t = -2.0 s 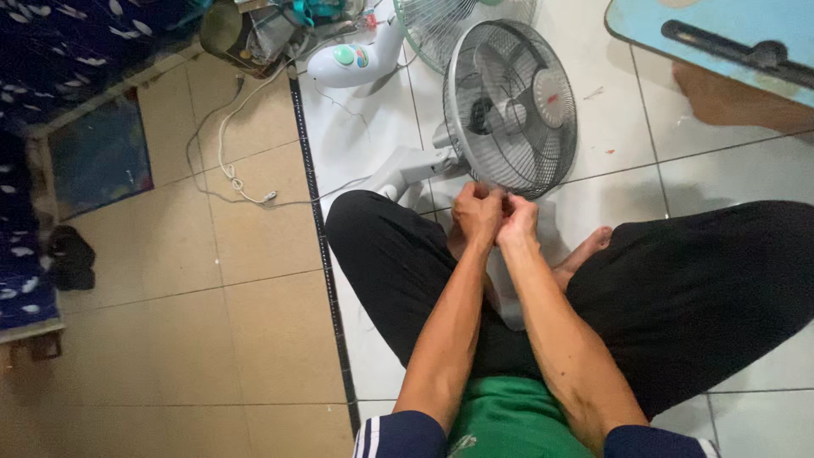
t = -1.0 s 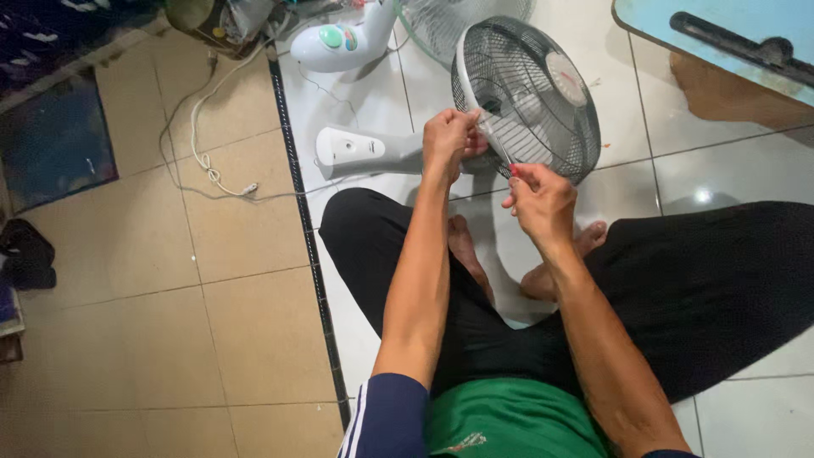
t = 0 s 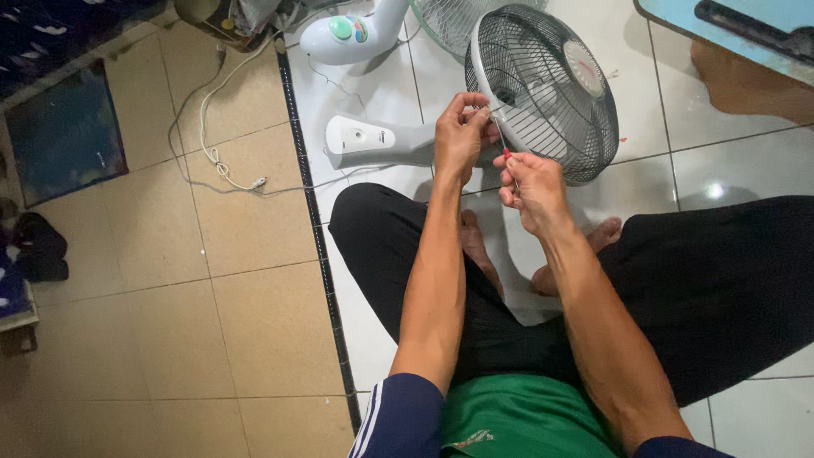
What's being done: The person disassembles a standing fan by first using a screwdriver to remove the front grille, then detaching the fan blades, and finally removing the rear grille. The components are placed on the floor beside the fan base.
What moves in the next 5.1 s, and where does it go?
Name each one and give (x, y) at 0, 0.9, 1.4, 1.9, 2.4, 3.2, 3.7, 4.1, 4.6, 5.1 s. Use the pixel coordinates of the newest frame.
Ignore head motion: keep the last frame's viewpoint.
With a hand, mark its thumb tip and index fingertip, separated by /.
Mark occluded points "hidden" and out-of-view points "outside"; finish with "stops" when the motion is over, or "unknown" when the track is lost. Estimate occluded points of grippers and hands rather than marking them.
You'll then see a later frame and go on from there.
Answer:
right hand: (509, 159)/(499, 164) (505, 158)/(504, 167) (513, 148)/(507, 160) (512, 146)/(513, 156) (516, 146)/(518, 149) stops

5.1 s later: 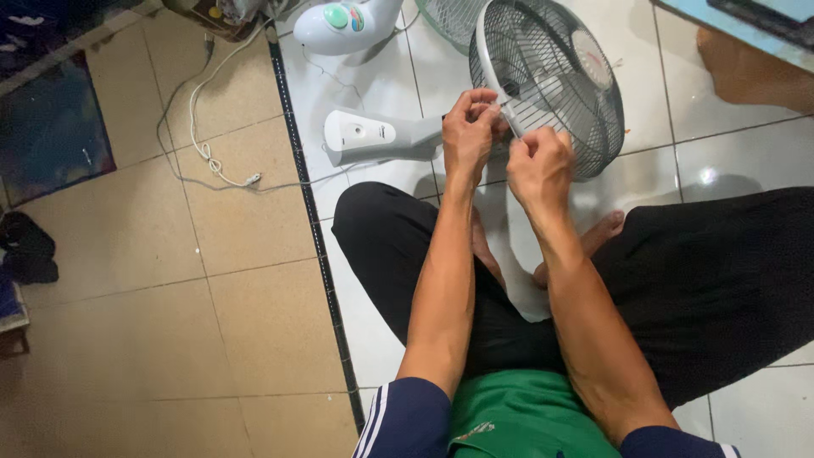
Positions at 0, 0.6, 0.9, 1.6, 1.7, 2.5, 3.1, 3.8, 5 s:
small red screwdriver: (518, 135) (510, 143) (505, 144) (510, 151) (511, 148) (505, 147) (502, 148) (504, 137) (500, 141)
left hand: (495, 109)/(495, 98) (492, 115)/(486, 104) (494, 113)/(487, 106) (501, 118)/(472, 109) (501, 120)/(472, 110) (499, 117)/(476, 112) (494, 113)/(497, 121) (476, 88)/(478, 77) (485, 96)/(485, 89)
right hand: (518, 138)/(523, 140) (509, 150)/(515, 144) (507, 151)/(514, 147) (510, 149)/(511, 158) (512, 149)/(505, 165) (510, 145)/(504, 166) (504, 147)/(501, 164) (504, 139)/(508, 153) (506, 148)/(498, 160)

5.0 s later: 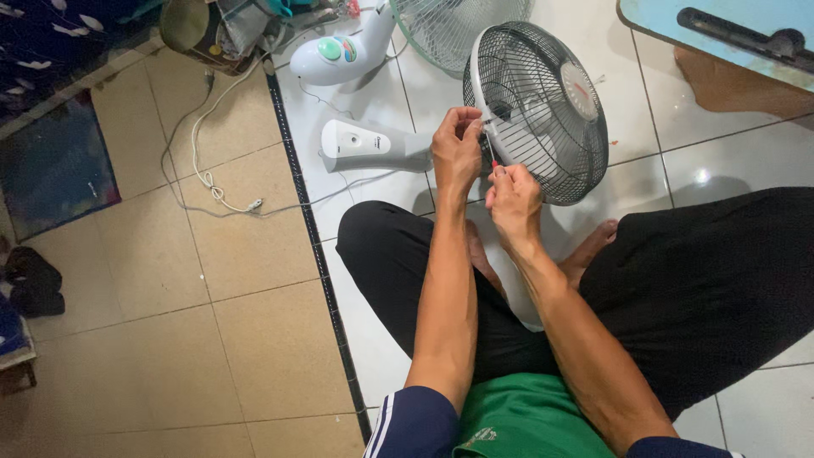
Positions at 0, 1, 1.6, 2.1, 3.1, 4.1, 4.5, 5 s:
grey plastic grille rim band: (477, 84) (478, 84) (477, 84) (478, 83) (476, 86) (468, 82) (460, 42) (459, 38)
left hand: (477, 121)/(477, 115) (480, 122)/(478, 116) (479, 124)/(479, 117) (479, 124)/(481, 114) (479, 125)/(479, 119) (478, 128)/(465, 104) (483, 133)/(473, 117) (484, 140)/(474, 126)
right hand: (500, 169)/(492, 180) (496, 161)/(497, 171) (494, 163)/(498, 171) (494, 163)/(502, 170) (484, 170)/(497, 173) (485, 179)/(494, 185) (486, 175)/(493, 182) (491, 180)/(499, 187)

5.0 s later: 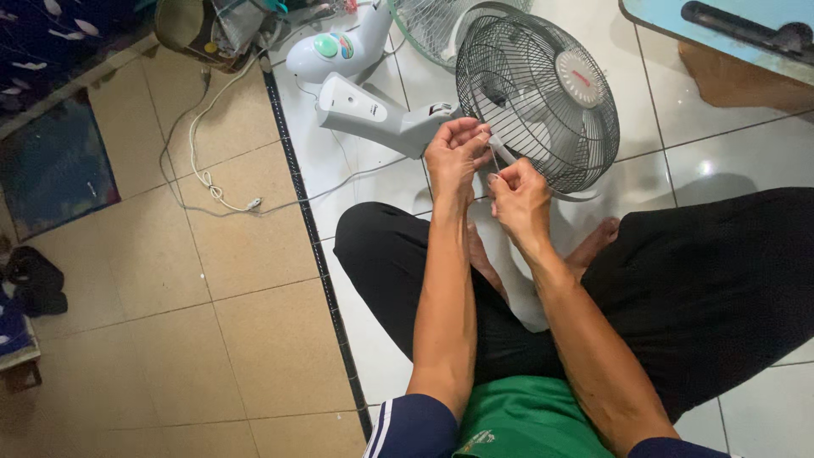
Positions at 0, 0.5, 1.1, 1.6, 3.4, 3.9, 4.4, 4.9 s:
small red screwdriver: (497, 169) (509, 185) (536, 151) hidden hidden hidden hidden hidden
grey plastic grille rim band: (457, 33) (455, 33) (448, 17) (454, 20) hidden outside outside outside
left hand: (483, 135)/(472, 122) (489, 138)/(477, 130) (515, 134)/(500, 121) (463, 80)/(438, 59) outside (675, 28)/(667, 24) outside (367, 52)/(354, 54)
right hand: (491, 176)/(498, 183) (503, 199)/(511, 206) (532, 151)/(531, 122) (556, 137)/(553, 116) outside outside outside (798, 111)/(805, 98)

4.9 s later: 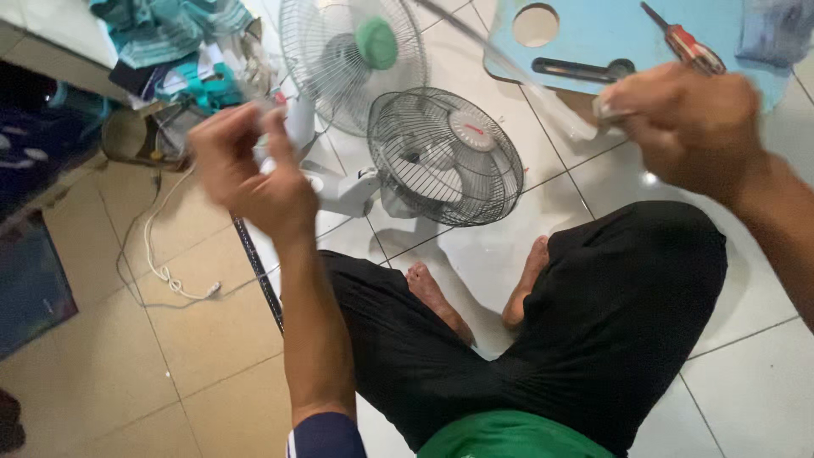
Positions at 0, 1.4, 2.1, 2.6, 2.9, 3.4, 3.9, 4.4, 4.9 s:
small red screwdriver: hidden hidden hidden hidden hidden (564, 119) (539, 131) (547, 129) hidden
grey plastic grille rim band: (490, 48) (448, 29) outside outside outside outside (458, 13) (450, 13) outside
black wire front grille with logo cap: (455, 151) (455, 151) (455, 151) (455, 151) (455, 151) (455, 151) (455, 151) (455, 151) (471, 142)
grey and white fan with rear grille and blades: (387, 181) (387, 181) (387, 181) (387, 181) (387, 181) (387, 181) (387, 181) (387, 181) (398, 157)
light blue lap table: (630, 38) (630, 38) (630, 38) (623, 46) (648, 28) (683, 45) stops
left hand: (273, 114)/(261, 116) (358, 110)/(350, 112) (456, 74)/(452, 66) (467, 74)/(463, 77) (485, 73)/(480, 75) (462, 58)/(460, 59) (466, 88)/(468, 86) (463, 86)/(464, 87) (444, 91)/(431, 82)
right hand: (623, 117)/(622, 106) (490, 167)/(474, 165) (545, 116)/(532, 110) (569, 100)/(573, 89) (602, 64)/(609, 53) (579, 121)/(569, 114) (556, 127)/(540, 127) (564, 138)/(556, 119) (603, 107)/(599, 107)

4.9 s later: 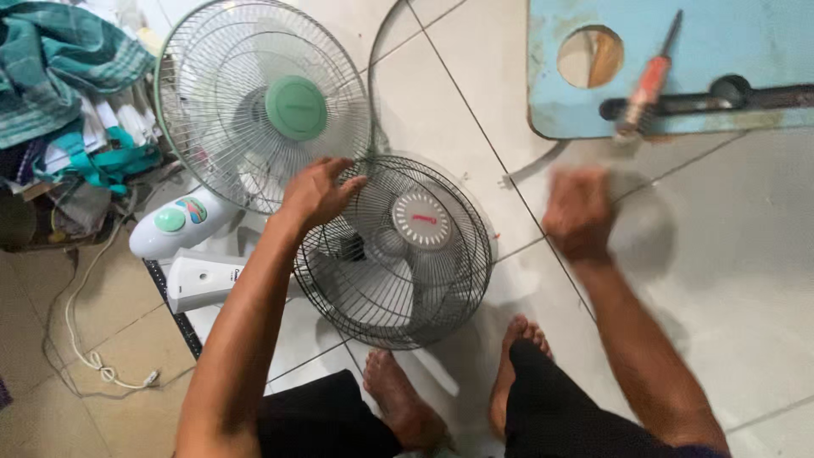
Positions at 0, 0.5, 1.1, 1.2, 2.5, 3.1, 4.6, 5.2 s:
black wire front grille with logo cap: (403, 244) (404, 248) (404, 243) (406, 239) (416, 243) (412, 252) hidden (666, 88)
grey and white fan with rear grille and blades: (322, 262) (324, 265) (324, 259) (326, 257) (331, 265) (341, 274) (329, 278) (329, 275)
large screwdriver with red and white handle: (651, 79) (716, 40) (587, 166) (591, 157) (596, 187) stops
light blue lap table: (693, 57) (693, 57) (693, 57) (693, 57) (732, 82) hidden (680, 130) (680, 130)
left hand: (364, 175)/(351, 157) (361, 180)/(347, 164) (360, 174)/(347, 158) (362, 175)/(346, 159) (335, 206)/(316, 180) (310, 270)/(308, 249) (322, 296)/(301, 273) (323, 294)/(302, 271)
right hand: (565, 176)/(560, 178) (709, 42)/(726, 38) (584, 171)/(592, 159) (584, 175)/(599, 162) (716, 79)/(709, 65) (472, 253)/(469, 230) (697, 108)/(715, 118) (694, 113)/(709, 110)

